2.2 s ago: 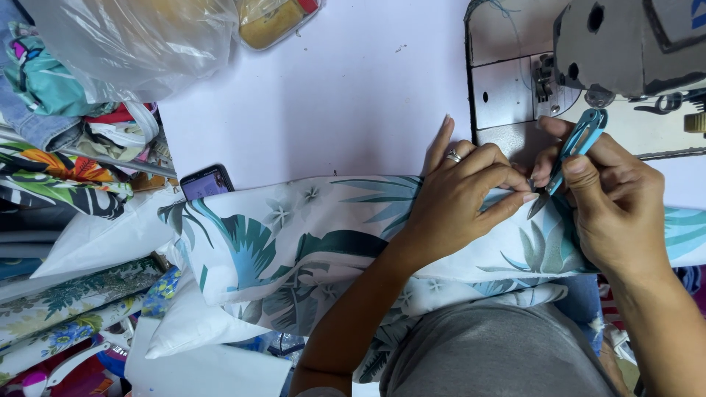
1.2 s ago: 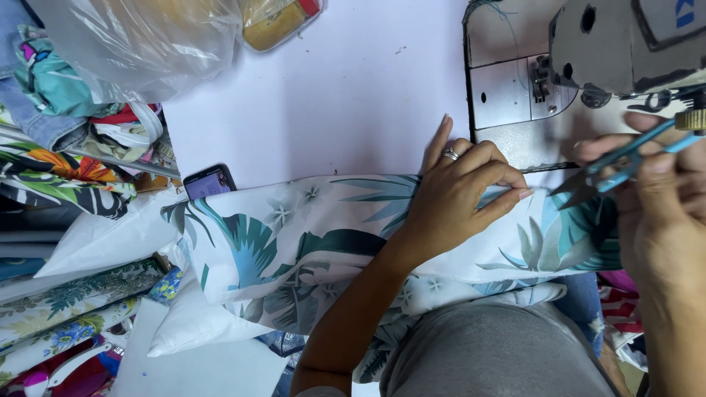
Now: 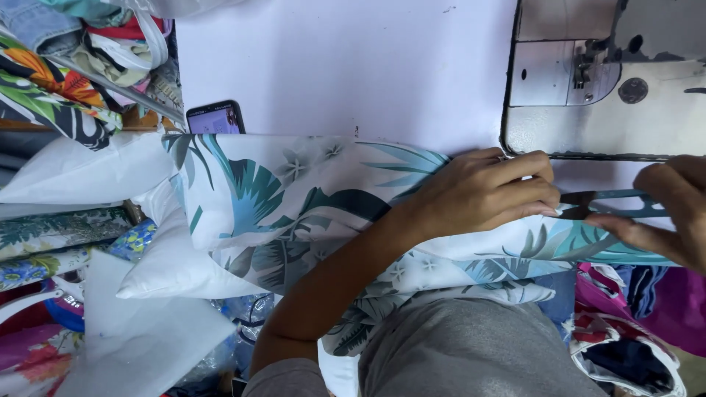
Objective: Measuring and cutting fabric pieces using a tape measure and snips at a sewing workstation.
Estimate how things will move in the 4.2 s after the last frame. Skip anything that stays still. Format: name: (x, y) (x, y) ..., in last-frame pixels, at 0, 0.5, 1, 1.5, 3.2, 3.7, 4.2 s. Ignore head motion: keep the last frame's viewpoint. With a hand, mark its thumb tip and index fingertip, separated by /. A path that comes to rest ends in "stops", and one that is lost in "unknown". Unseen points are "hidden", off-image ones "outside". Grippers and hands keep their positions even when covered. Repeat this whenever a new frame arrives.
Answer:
blue thread snips: (600, 215) (599, 204) (591, 209) (585, 206) hidden hidden (607, 226)
white fabric with teal leaf print: (370, 210) (369, 209) (369, 208) (370, 210) (408, 215) (426, 196) (403, 182)
left hand: (551, 206)/(551, 195) (553, 209)/(551, 204) (557, 206)/(551, 197) (555, 201)/(552, 196) (519, 132)/(516, 128) (486, 91)/(482, 60) (486, 218)/(496, 193)

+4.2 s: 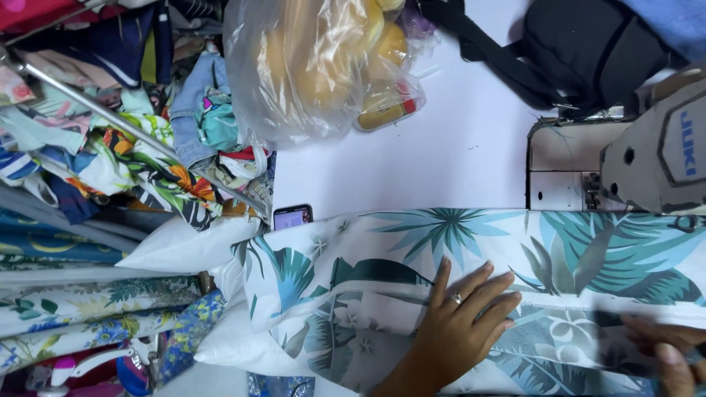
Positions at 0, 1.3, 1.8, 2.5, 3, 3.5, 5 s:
blue thread snips: (662, 342) (557, 363) (552, 343) (549, 344) (551, 339) (549, 338) (553, 329)
white fabric with teal leaf print: (436, 281) (458, 277) (457, 277) (456, 278) (456, 279) (454, 280) (455, 287)
left hand: (513, 321)/(518, 299) (528, 290)/(516, 325) (532, 295)/(517, 335) (531, 297)/(517, 338) (534, 301)/(517, 340) (533, 305)/(520, 341) (535, 315)/(537, 335)
right hand: (658, 340)/(635, 309) (568, 341)/(536, 363) (559, 320)/(535, 354) (555, 324)/(530, 360) (557, 317)/(534, 355) (556, 318)/(526, 360) (558, 311)/(545, 352)

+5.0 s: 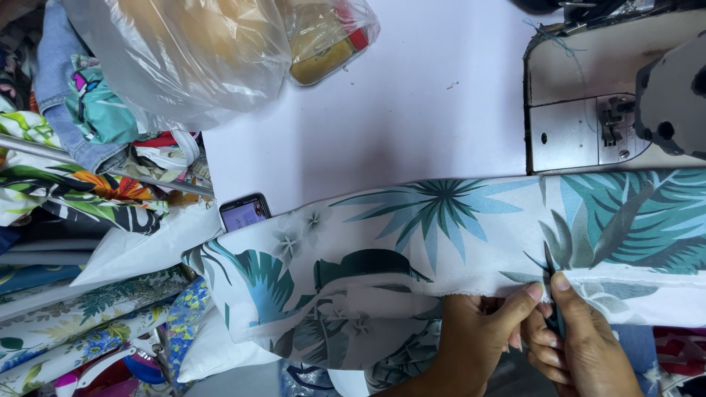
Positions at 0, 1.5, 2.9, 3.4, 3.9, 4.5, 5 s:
left hand: (537, 288)/(541, 309) (529, 289)/(508, 317) (527, 296)/(516, 313) (527, 298)/(513, 304) (527, 301)/(516, 309) (523, 298)/(515, 304) (519, 296)/(495, 319)
right hand: (559, 268)/(547, 314) (568, 277)/(550, 325) (569, 271)/(557, 336) (568, 268)/(553, 333) (569, 265)/(559, 310) (569, 269)/(568, 321) (564, 267)/(559, 316)

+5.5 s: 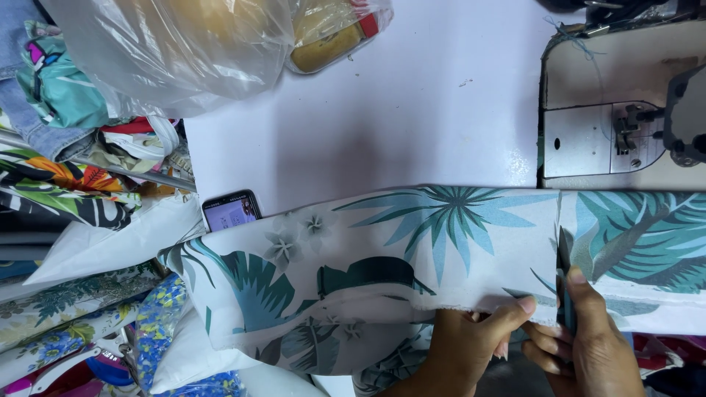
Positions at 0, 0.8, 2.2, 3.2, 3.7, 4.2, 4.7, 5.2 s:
blue thread snips: (566, 282) (566, 275) hidden hidden hidden outside (677, 292) (661, 285)
white fabric with teal leaf print: (443, 276) (444, 277) (425, 269) (458, 313) (435, 286) (433, 276) (431, 279) (427, 277)
left hand: (530, 303)/(520, 313) (531, 307)/(512, 323) (554, 326)/(552, 291) (575, 291)/(580, 256) (575, 307)/(506, 300) (583, 310)/(535, 222) (581, 315)/(540, 246) (576, 314)/(575, 223)
right hand: (572, 264)/(556, 304) (574, 261)/(557, 293) outside/(695, 247) unknown

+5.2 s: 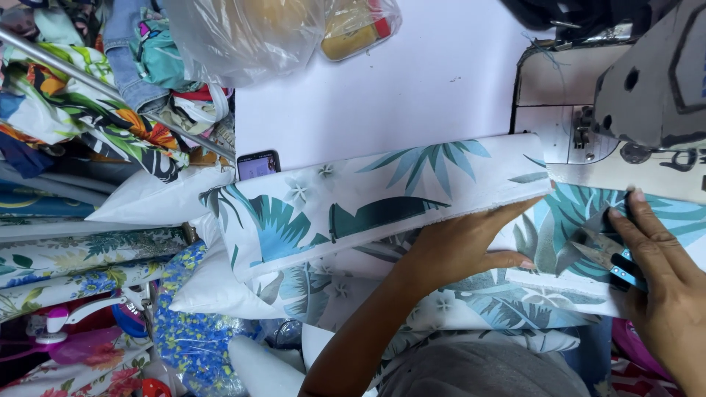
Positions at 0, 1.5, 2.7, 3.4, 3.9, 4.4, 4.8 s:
blue thread snips: (612, 259) outside outside outside outside outside outside
white fabric with teal leaf print: (414, 234) (476, 242) (467, 251) (485, 254) stops
left hand: (528, 266)/(539, 195) (634, 236)/(681, 218) outside outside outside outside outside
right hand: (627, 275)/(617, 211) outside outside outside outside outside outside

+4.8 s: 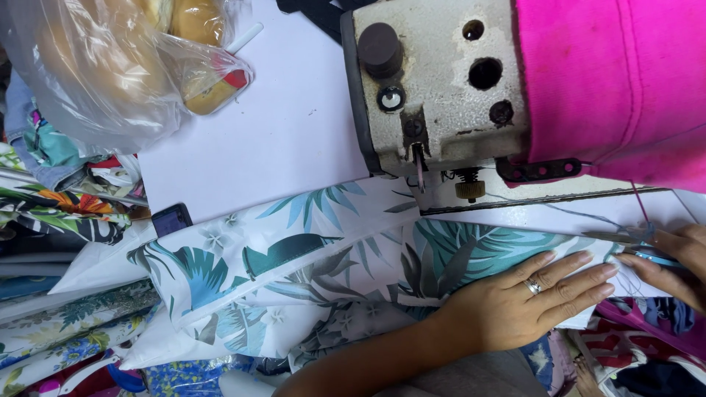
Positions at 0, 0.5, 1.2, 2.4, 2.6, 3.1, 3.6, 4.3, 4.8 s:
blue thread snips: (640, 249) (639, 251) (626, 248) (608, 239) (616, 242) (641, 244) (606, 240) (603, 248) (602, 248)
left hand: (565, 310)/(610, 288) (566, 312)/(609, 288) (565, 312)/(607, 288) (547, 341)/(601, 326) (554, 346)/(604, 331) stops
right hand: (644, 273)/(621, 236) (645, 272)/(615, 234) (642, 276)/(609, 238) (621, 253)/(605, 219) (621, 256)/(613, 226) (646, 257)/(625, 223) (625, 255)/(602, 214) (630, 265)/(600, 219) (620, 259)/(604, 223)

